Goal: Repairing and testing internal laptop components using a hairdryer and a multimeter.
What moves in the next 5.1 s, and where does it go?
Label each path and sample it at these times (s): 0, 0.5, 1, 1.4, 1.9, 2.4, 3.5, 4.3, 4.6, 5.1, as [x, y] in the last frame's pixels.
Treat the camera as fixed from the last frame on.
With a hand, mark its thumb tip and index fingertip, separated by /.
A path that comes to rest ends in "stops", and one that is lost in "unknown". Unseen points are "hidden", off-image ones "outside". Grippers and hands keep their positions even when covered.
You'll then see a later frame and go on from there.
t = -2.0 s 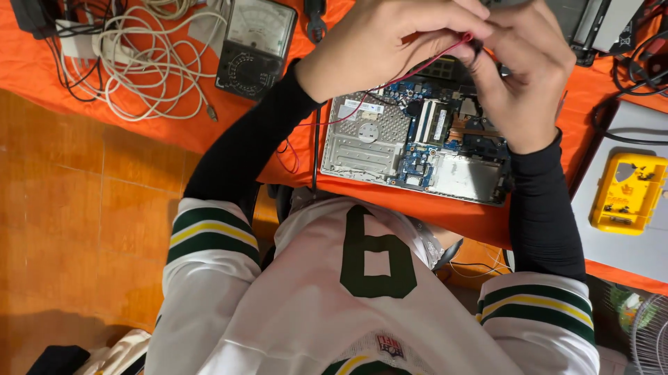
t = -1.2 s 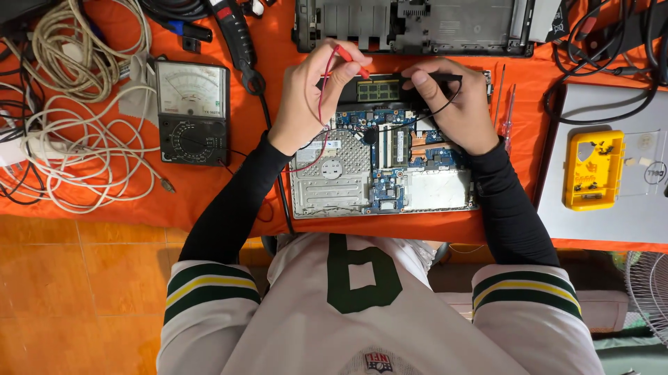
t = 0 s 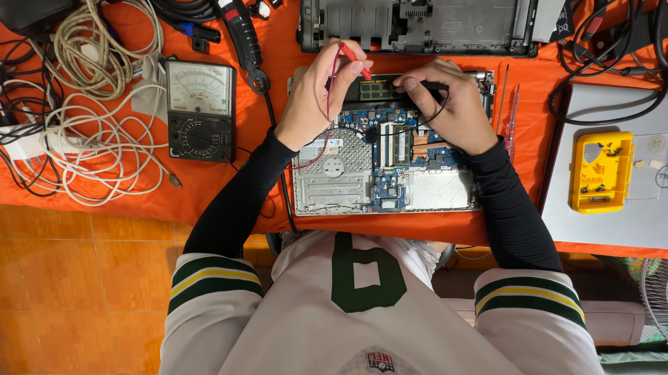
left hand: [360, 64]/[359, 59] [358, 74]/[358, 55] [359, 75]/[358, 67] [360, 73]/[360, 70] [360, 73]/[360, 70] [358, 72]/[358, 67] [358, 75]/[358, 72] [356, 72]/[355, 67] [358, 75]/[357, 69] [353, 78]/[352, 57]
right hand: [406, 85]/[401, 83] [402, 81]/[400, 83] [408, 81]/[403, 85] [414, 81]/[408, 85] [418, 83]/[410, 88] [418, 88]/[411, 88] [418, 89]/[411, 92] [420, 88]/[413, 91] [417, 89]/[411, 91] [416, 84]/[412, 90]

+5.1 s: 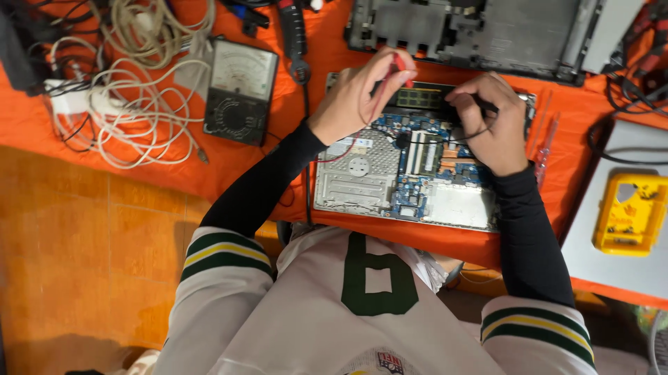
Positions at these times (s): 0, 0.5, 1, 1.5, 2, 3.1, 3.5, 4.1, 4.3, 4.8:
black multimeter probe: [481, 102] [483, 102] [482, 104] [481, 105] [483, 101] [481, 105] [483, 104] [481, 106] [481, 105] [470, 111]
left hand: [399, 81]/[403, 60] [400, 82]/[402, 64] [399, 79]/[399, 66] [402, 76]/[399, 69] [387, 89]/[392, 44] [404, 79]/[402, 71] [396, 87]/[402, 63] [407, 81]/[409, 73] stops
right hand: [461, 96]/[456, 102] [463, 95]/[457, 100] [464, 96]/[458, 98] [463, 96]/[455, 99] [464, 93]/[458, 99] [465, 98]/[458, 101] [465, 96]/[457, 99] [466, 99]/[459, 100] [465, 99]/[457, 100] [450, 105]/[445, 104]

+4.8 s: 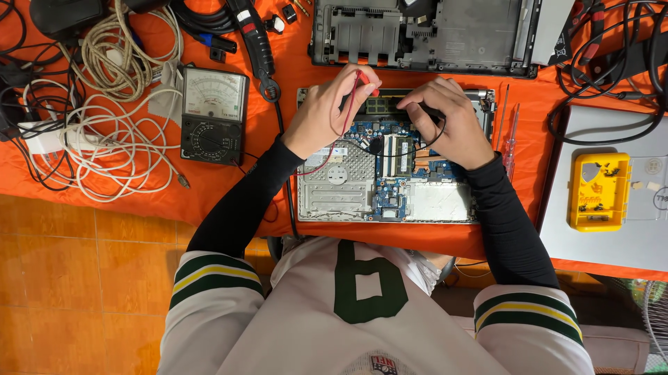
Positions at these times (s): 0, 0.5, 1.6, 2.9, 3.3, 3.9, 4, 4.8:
red multimeter probe: [367, 80] [368, 83] [388, 114] [56, 104] [98, 112] stops
black multimeter probe: [430, 110] [426, 111] [405, 110] [79, 85] [104, 80] stops
green RAM module: [386, 104] [386, 104] [386, 104] [386, 104] [386, 104] [387, 102] [386, 100] [380, 86]
left hand: [367, 91]/[368, 83] [368, 91]/[368, 79] [388, 117]/[395, 105] [86, 103]/[26, 78] [56, 119]/outside [376, 115]/[384, 78] [377, 118]/[384, 78] [380, 101]/[382, 83]
right hand: [410, 107]/[406, 106] [406, 109]/[400, 107] [394, 120]/[398, 106] [367, 118]/[372, 97] [380, 107]/[386, 90] [398, 112]/[406, 103] [397, 113]/[405, 104] [390, 119]/[403, 88]

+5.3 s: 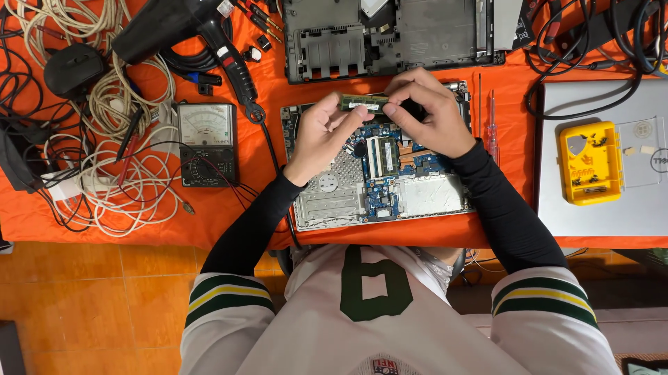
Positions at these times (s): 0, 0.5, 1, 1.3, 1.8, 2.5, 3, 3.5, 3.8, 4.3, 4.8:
left hand: [361, 113]/[361, 111] [362, 118]/[366, 94] [369, 124]/[371, 98] [365, 122]/[365, 108] [362, 122]/[361, 112] [363, 121]/[361, 111] [363, 117]/[363, 104] [357, 114]/[363, 107] [348, 108]/[359, 96] [355, 109]/[345, 79] [375, 137]/[352, 74]
right hand: [387, 111]/[392, 105] [387, 113]/[391, 105] [385, 119]/[390, 114] [380, 123]/[384, 117] [377, 127]/[382, 117] [379, 125]/[383, 115] [382, 115]/[390, 110] [387, 110]/[391, 103] [388, 109]/[393, 102] [381, 117]/[386, 104] [377, 130]/[383, 110]

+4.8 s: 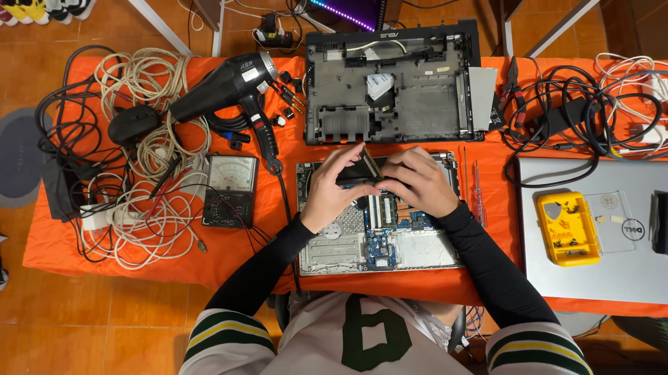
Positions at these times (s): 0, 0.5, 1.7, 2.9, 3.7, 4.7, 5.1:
green RAM module: [371, 164] [376, 166] [344, 147] [376, 166] stops
left hand: [379, 194]/[362, 144] [379, 193]/[371, 144] [319, 150]/[353, 134] [355, 162]/[379, 163] [351, 159]/[367, 164] [378, 183]/[366, 140] [376, 179]/[369, 143]
right hand: [381, 188]/[386, 172] [380, 193]/[386, 171] [386, 177]/[384, 160] [387, 180]/[395, 158] [387, 175]/[394, 152] [387, 182]/[385, 163] [392, 171]/[392, 168]

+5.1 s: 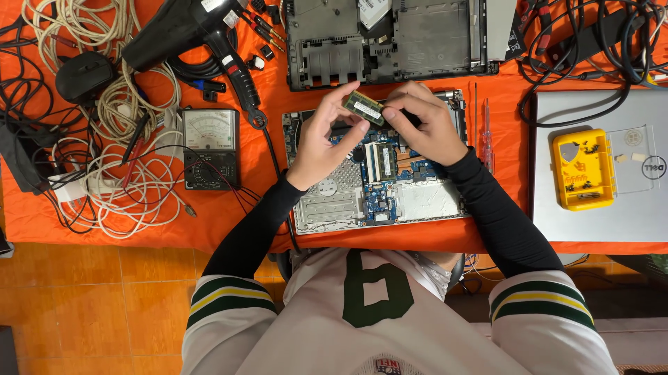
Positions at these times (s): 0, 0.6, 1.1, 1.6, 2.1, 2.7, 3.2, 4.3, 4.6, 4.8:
green RAM module: [364, 107] [369, 110] [367, 114] [367, 117] [368, 116] [368, 118] [365, 120] [360, 121] [361, 115] [362, 111]
left hand: [367, 128]/[357, 83] [357, 121]/[356, 98] [352, 124]/[359, 96] [353, 124]/[361, 105] [358, 128]/[361, 107] [359, 128]/[363, 107] [363, 130]/[362, 115] [361, 131]/[360, 118] [353, 123]/[352, 100] [344, 117]/[346, 100]
right hand: [387, 116]/[386, 112] [384, 119]/[391, 111] [386, 121]/[390, 116] [386, 121]/[390, 116] [385, 124]/[391, 120] [384, 124]/[391, 119] [382, 127]/[395, 122] [379, 127]/[385, 122] [380, 117]/[387, 114] [382, 113]/[386, 112]

